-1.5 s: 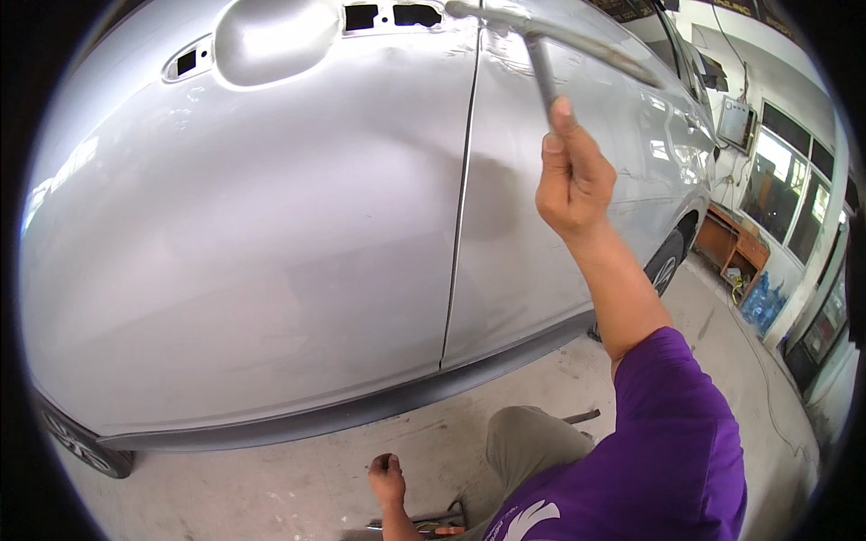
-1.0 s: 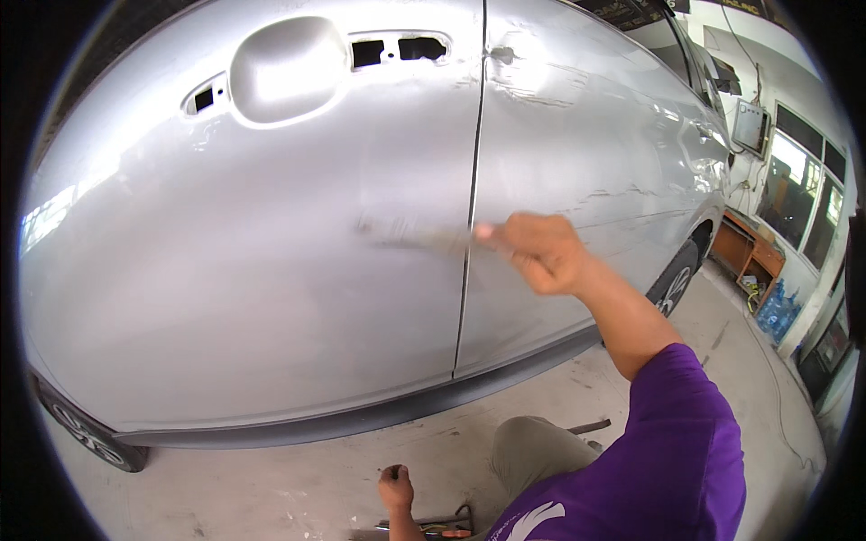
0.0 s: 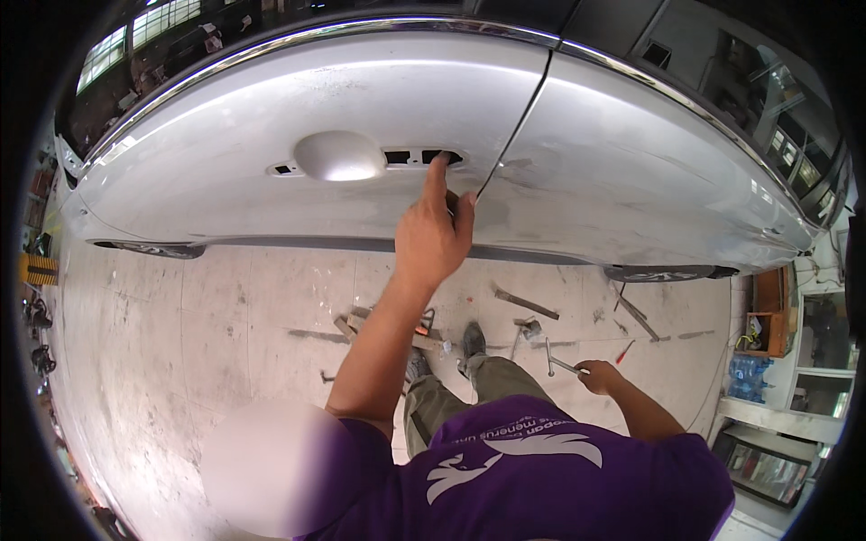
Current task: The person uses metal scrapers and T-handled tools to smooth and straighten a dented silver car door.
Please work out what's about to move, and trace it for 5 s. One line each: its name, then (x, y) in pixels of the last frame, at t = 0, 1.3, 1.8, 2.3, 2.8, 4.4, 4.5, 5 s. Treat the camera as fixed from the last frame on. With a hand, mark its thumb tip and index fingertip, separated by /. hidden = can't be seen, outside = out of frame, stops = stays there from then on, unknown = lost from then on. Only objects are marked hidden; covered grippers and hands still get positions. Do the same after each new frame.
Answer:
silver T-shaped pick hammer: (560, 362) (549, 434) (545, 411) (525, 372) (496, 327) (467, 304) (467, 304) (501, 336)
dark metal rod with short angled head: hidden (351, 374) (351, 374) (351, 374) (351, 374) hidden hidden (382, 295)
left hand: (465, 197)/(446, 165) (479, 170)/(470, 168) (475, 186)/(465, 148) (361, 360)/(359, 355) (361, 380)/(361, 383) (346, 387)/(344, 387) (342, 379)/(338, 378) (386, 326)/(384, 308)
right hand: (577, 378)/(575, 370) (557, 450)/(558, 442) (559, 427)/(561, 417) (543, 387)/(544, 381) (508, 341)/(510, 342) (474, 319)/(481, 324) (476, 320)/(483, 325) (510, 357)/(518, 356)

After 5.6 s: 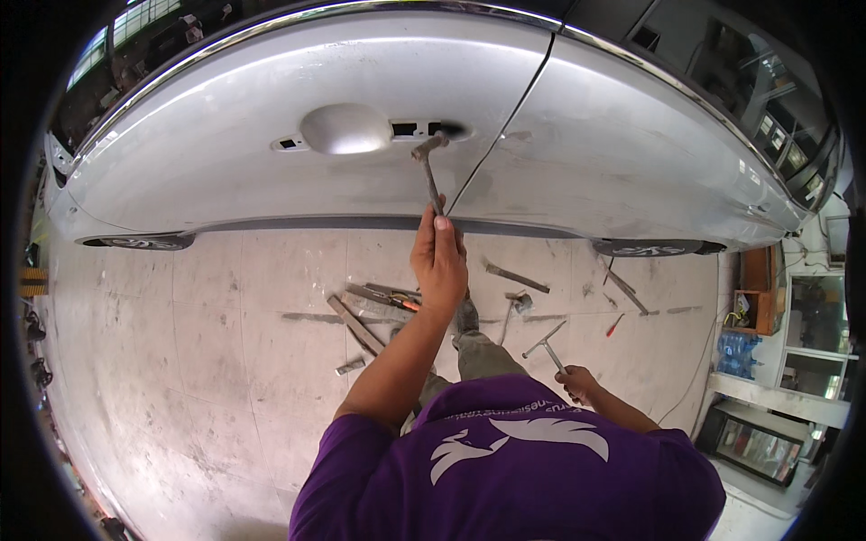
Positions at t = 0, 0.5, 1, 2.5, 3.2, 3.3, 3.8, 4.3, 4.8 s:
silver T-shaped pick hammer: (552, 353) (540, 378) (542, 380) (540, 379) (539, 375) (539, 377) (542, 376) (542, 370) (536, 370)
dark metal rod with short angled head: (433, 187) (447, 169) (446, 184) (444, 181) (448, 180) (445, 180) (432, 161) (452, 178) (434, 168)
left hand: (441, 216)/(444, 197) (454, 197)/(462, 185) (448, 211)/(463, 212) (446, 203)/(454, 223) (446, 206)/(459, 231) (439, 205)/(454, 231) (435, 188)/(447, 218) (452, 203)/(460, 233) (443, 192)/(451, 221)
right hand: (556, 379)/(557, 382) (543, 401)/(544, 406) (542, 404)/(542, 409) (542, 400)/(542, 405) (542, 400)/(541, 404) (541, 400)/(540, 405) (544, 400)/(544, 405) (543, 394)/(543, 398) (540, 396)/(539, 399)

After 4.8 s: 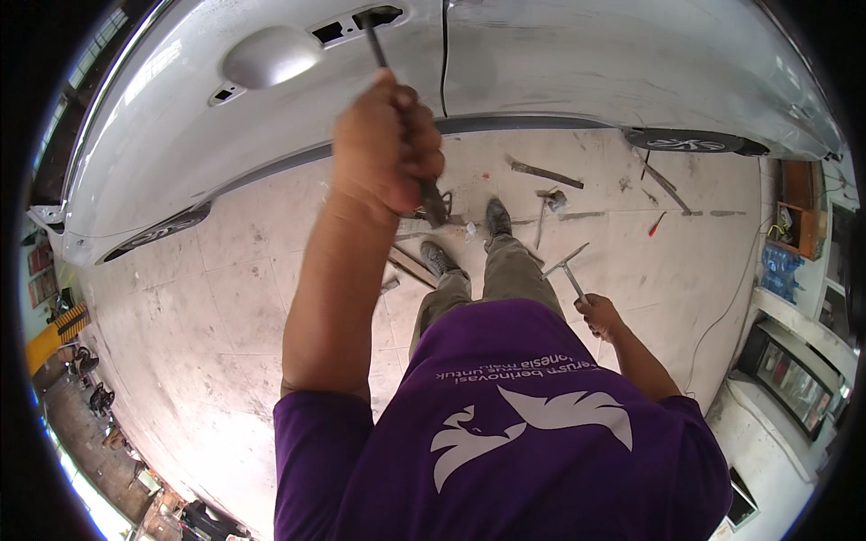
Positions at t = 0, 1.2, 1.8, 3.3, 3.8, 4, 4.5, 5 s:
silver T-shaped pick hammer: (571, 276) (568, 272) (507, 109) (473, 99) (470, 110) (471, 114) (468, 115) (457, 112)
dark metal rod with short angled head: (379, 57) (385, 57) (396, 76) (380, 75) stops
left hand: (401, 82)/(413, 111) (395, 85)/(407, 120) (398, 109)/(421, 135) (381, 108)/(391, 136) (381, 109)/(387, 138) (382, 112)/(386, 140) (383, 107)/(392, 137) (379, 105)/(388, 138)
right hand: (577, 306)/(576, 310) (574, 296)/(572, 303) (560, 127)/(556, 110) (524, 105)/(529, 92) (521, 89)/(524, 77) (521, 87)/(524, 75) (521, 117)/(523, 105) (513, 94)/(517, 82)

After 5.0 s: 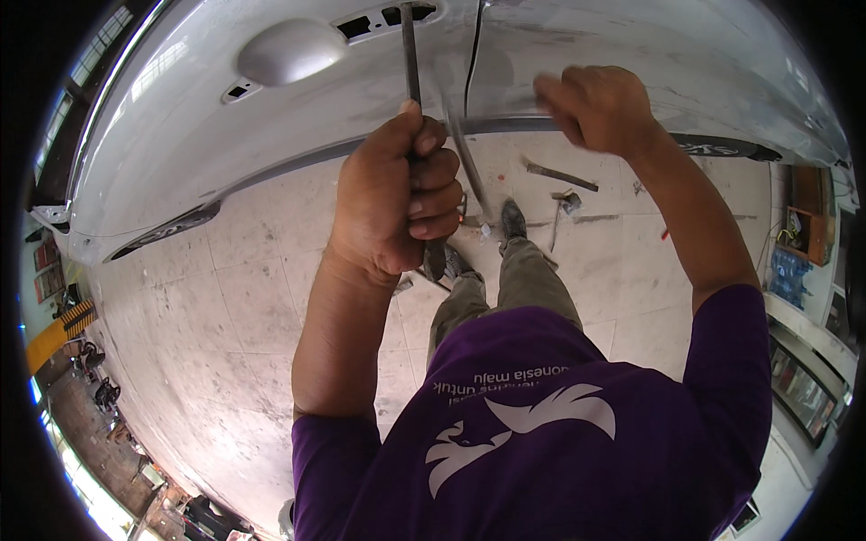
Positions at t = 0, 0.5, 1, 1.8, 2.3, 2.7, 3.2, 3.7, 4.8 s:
silver T-shaped pick hammer: (484, 115) (479, 90) (496, 141) (516, 147) (499, 81) (500, 79) (493, 95) (550, 196) (474, 51)
dark metal rod with short angled head: (411, 70) (410, 72) (413, 75) (425, 72) (419, 68) (422, 70) (420, 74) (450, 73) (443, 346)
left hand: (409, 106)/(420, 142) (409, 110)/(420, 144) (409, 113)/(421, 144) (431, 111)/(448, 148) (428, 112)/(444, 147) (430, 111)/(448, 143) (427, 113)/(446, 144) (475, 108)/(486, 126) (459, 349)/(469, 349)
right hand: (543, 98)/(547, 86) (539, 97)/(545, 86) (545, 104)/(553, 91) (559, 145)/(565, 132) (554, 94)/(563, 82) (550, 87)/(561, 75) (549, 89)/(556, 77) (582, 206)/(583, 201) (572, 46)/(520, 54)

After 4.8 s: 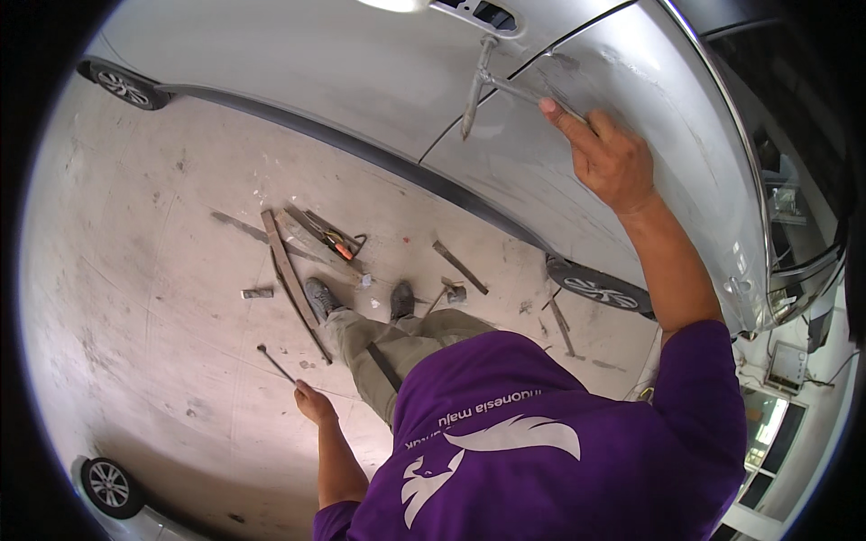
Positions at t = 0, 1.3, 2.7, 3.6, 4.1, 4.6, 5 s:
silver T-shaped pick hammer: (507, 87) (469, 223) (470, 113) (502, 89) (443, 84) (439, 110) (475, 127)
dark metal rod with short angled head: (281, 369) (294, 383) (275, 374) (207, 339) (218, 369) (219, 365) (207, 361)
left hand: (297, 379)/(307, 385) (298, 398)/(296, 414) (287, 395)/(288, 415) (215, 358)/(216, 375) (226, 381)/(227, 398) (226, 377)/(226, 394) (216, 374)/(214, 390)
right hand: (581, 131)/(545, 109) (508, 256)/(506, 241) (517, 146)/(517, 134) (516, 141)/(510, 138) (479, 116)/(485, 117) (482, 132)/(492, 131) (516, 154)/(523, 152)

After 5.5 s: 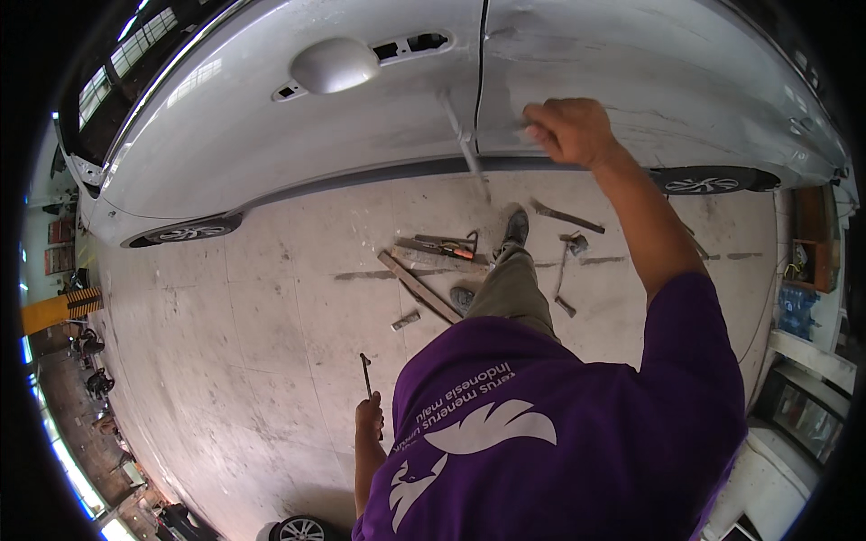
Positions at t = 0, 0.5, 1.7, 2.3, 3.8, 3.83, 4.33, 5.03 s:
silver T-shaped pick hammer: (487, 133) (510, 82) (491, 93) (527, 292) (515, 219) (514, 218) (507, 193) (580, 87)
dark metal rod with short angled head: (368, 381) (373, 379) (379, 372) (406, 357) (441, 237) (440, 236) hidden hidden
left hand: (378, 388)/(380, 401) (383, 390)/(384, 403) (388, 384)/(391, 394) (410, 374)/(415, 377) (454, 260)/(450, 256) (454, 259)/(450, 255) (421, 251)/(408, 247) (423, 262)/(404, 257)
right hand: (527, 123)/(534, 116) (548, 102)/(553, 97) (532, 102)/(538, 101) (552, 307)/(553, 298) (527, 238)/(525, 236) (526, 237)/(525, 236) (527, 208)/(523, 210) (579, 120)/(577, 101)

